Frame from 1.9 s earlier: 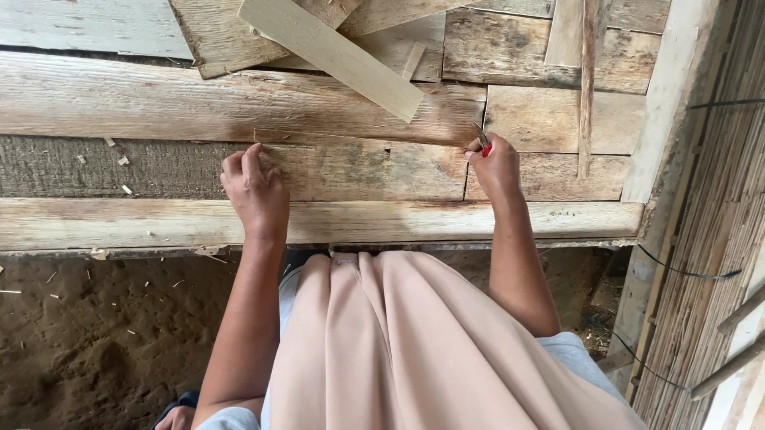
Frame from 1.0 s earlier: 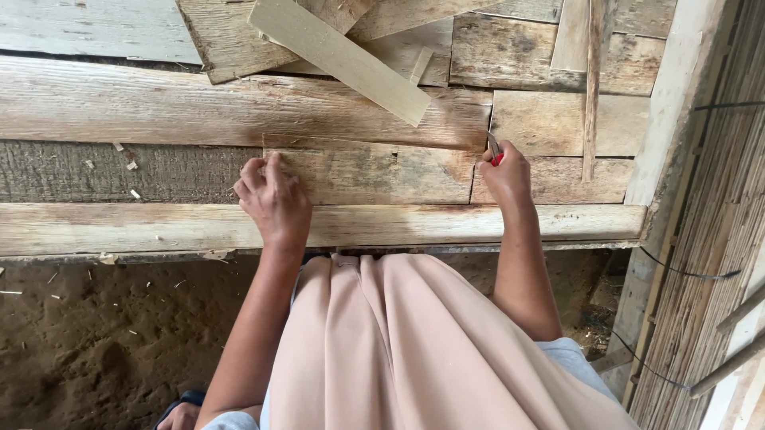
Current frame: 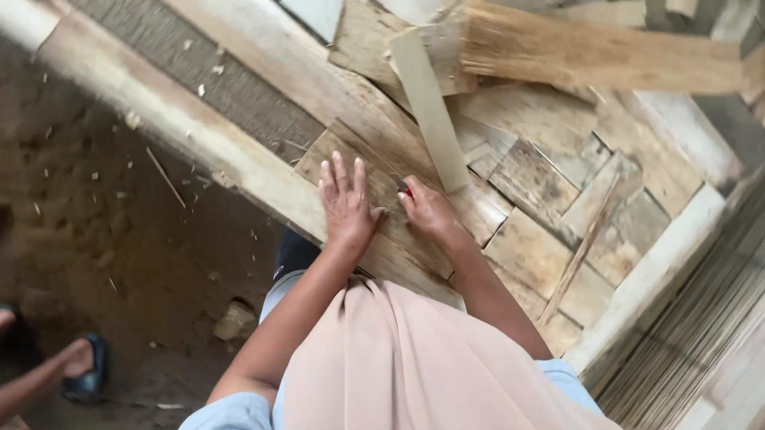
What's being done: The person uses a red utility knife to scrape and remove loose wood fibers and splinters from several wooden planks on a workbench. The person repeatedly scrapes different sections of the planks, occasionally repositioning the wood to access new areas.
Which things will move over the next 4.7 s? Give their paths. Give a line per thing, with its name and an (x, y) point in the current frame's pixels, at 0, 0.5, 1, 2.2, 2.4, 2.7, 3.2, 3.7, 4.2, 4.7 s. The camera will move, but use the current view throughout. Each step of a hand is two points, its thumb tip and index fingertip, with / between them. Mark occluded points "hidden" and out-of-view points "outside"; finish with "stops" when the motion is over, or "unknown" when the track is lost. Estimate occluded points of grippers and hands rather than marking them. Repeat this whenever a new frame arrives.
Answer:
red utility knife: (406, 191) (351, 142) (342, 140) hidden hidden hidden hidden (420, 173) hidden hidden
left hand: (383, 214)/(359, 164) (386, 215)/(345, 159) (390, 218)/(348, 160) (388, 220)/(359, 145) (390, 220)/(361, 146) (382, 216)/(374, 142) (353, 212)/(384, 143) (348, 204)/(388, 142) (369, 212)/(387, 142) (348, 208)/(388, 144)
right hand: (402, 198)/(404, 189) (350, 150)/(358, 146) (348, 149)/(353, 144) (388, 180)/(390, 175) (398, 190)/(399, 183) (405, 189)/(410, 185) (411, 180)/(420, 172) (416, 174)/(422, 175) (398, 183)/(405, 184) (425, 203)/(426, 202)

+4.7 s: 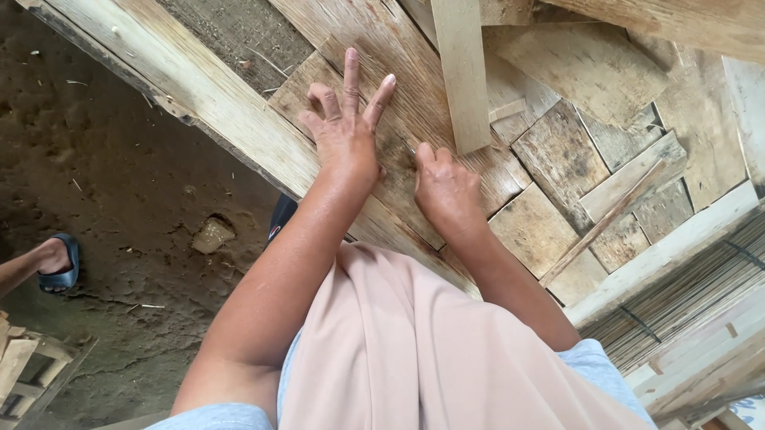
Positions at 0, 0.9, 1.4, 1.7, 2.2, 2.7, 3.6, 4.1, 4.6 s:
red utility knife: hidden (434, 174) (460, 200) (476, 215) (503, 241) (444, 177) (521, 165) (506, 174) (493, 174)
thin tapered veneer sliver: hidden hidden hidden hidden hidden (400, 121) (420, 116) (590, 72) (590, 72)
left hand: (332, 160)/(393, 82) (390, 171)/(389, 74) (404, 173)/(389, 74) (401, 172)/(387, 74) (401, 170)/(388, 74) (402, 170)/(383, 73) (401, 172)/(347, 91) (394, 169)/(380, 88) (367, 138)/(354, 70)
right hand: (427, 166)/(428, 166) (441, 187)/(450, 186) (463, 203)/(469, 206) (473, 213)/(479, 222) (503, 245)/(504, 226) (436, 178)/(447, 175) (515, 158)/(524, 147) (489, 178)/(492, 164) (476, 181)/(484, 174)

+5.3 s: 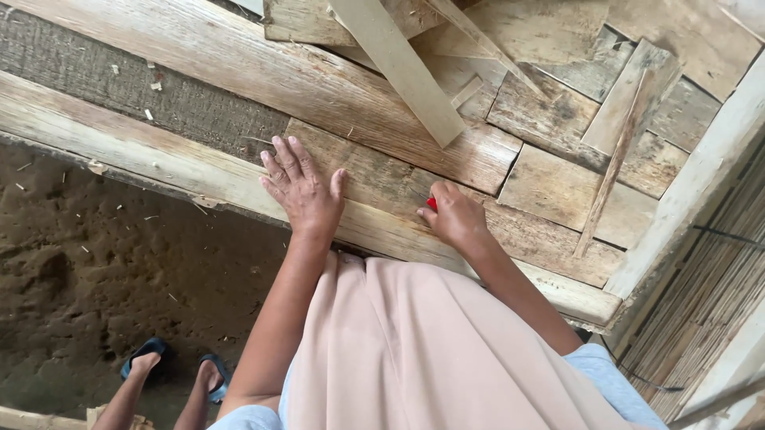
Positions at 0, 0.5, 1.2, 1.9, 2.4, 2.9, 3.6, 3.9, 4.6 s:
red utility knife: (433, 204) (464, 96) (470, 84) (446, 78) (457, 89) (465, 104) (475, 103) (468, 111) (463, 82)
smooth pale yellow veneer strip: (394, 60) (394, 60) (391, 50) outside outside stops
left hand: (343, 173)/(292, 139) (349, 155)/(334, 118) (366, 44)/(364, 51) outside outside outside outside (418, 66)/(412, 52) (430, 9)/outside
right hand: (422, 212)/(436, 203) (457, 104)/(466, 91) (462, 88)/(464, 75) (440, 39)/(448, 48) (461, 46)/(468, 60) (465, 67)/(476, 73) (455, 70)/(480, 82) (486, 45)/(479, 70) (446, 52)/(455, 50)

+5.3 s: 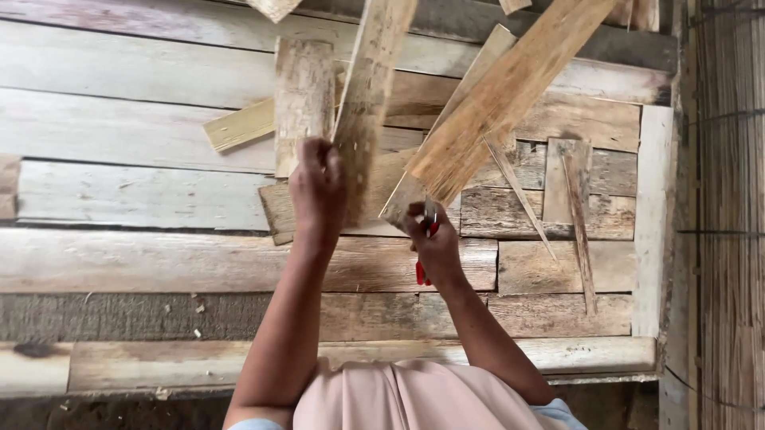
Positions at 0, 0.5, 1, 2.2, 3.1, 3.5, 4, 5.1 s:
red utility knife: (427, 239) (411, 275) (347, 284) (231, 296) (237, 287) (284, 248) (155, 250) (147, 225)
long dark mottled veneer plank: (365, 102) (279, 203) (214, 283) (221, 217) stops
long orange-brown veneer plank: (512, 93) (483, 124) stops
long beige veneer plank: (447, 117) (429, 151) stops
left hand: (333, 158)/(329, 152) (295, 254)/(288, 243) (252, 346)/(243, 331) (181, 313)/(179, 309) (190, 289)/(194, 287) (181, 278)/(142, 259) (97, 295)/(47, 284) (104, 293)/(54, 277)
right hand: (407, 219)/(414, 210) (377, 275)/(374, 249) (329, 301)/(316, 281) (202, 298)/(188, 298) (214, 295)/(205, 288) (274, 261)/(270, 235) (144, 267)/(151, 240) (143, 259)/(151, 235)

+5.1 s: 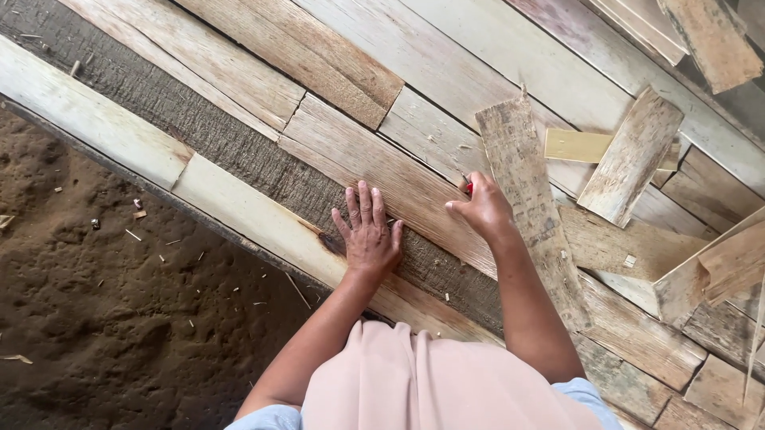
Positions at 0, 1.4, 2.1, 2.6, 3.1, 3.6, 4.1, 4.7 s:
red utility knife: (469, 188) (469, 229) (585, 263) (557, 257) (524, 260) (488, 258) (483, 260) (489, 249)
long dark mottled veneer plank: (532, 213) (532, 213) (520, 201) (468, 222) (437, 243) (416, 257) (413, 252) (418, 247)
left hand: (403, 224)/(377, 190) (428, 230)/(438, 208) (445, 236)/(434, 206) (413, 268)/(405, 243) (405, 264)/(388, 241) (421, 281)/(392, 260) (424, 279)/(395, 257) (425, 279)/(398, 256)
right hand: (447, 213)/(462, 196) (451, 237)/(461, 210) (560, 259)/(571, 254) (530, 268)/(535, 254) (502, 280)/(507, 263) (474, 276)/(478, 259) (471, 277)/(475, 260) (481, 268)/(483, 260)

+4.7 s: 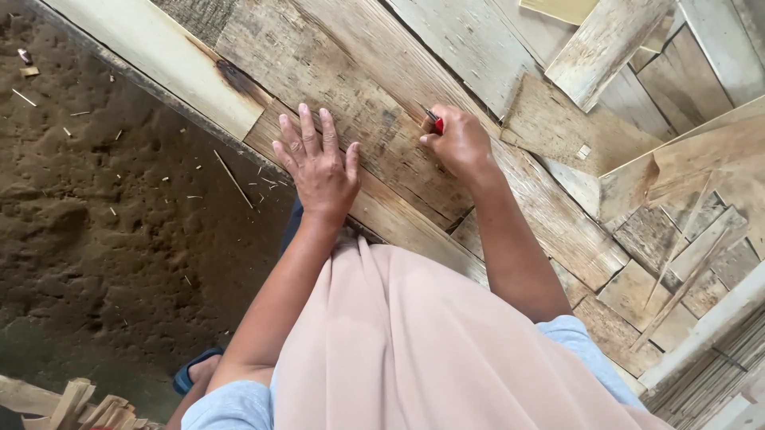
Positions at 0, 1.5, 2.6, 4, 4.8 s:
red utility knife: (436, 122) (458, 156) (455, 152) (494, 142) (494, 168)
long dark mottled veneer plank: (353, 107) (364, 119) (363, 121) (368, 81) (298, 22)
left hand: (357, 146)/(325, 111) (367, 149)/(342, 112) (370, 152)/(363, 115) (394, 123)/(454, 71) (277, 48)/(249, 39)
right hand: (424, 144)/(428, 135) (449, 177)/(455, 164) (439, 171)/(448, 163) (485, 151)/(487, 143) (460, 152)/(468, 120)

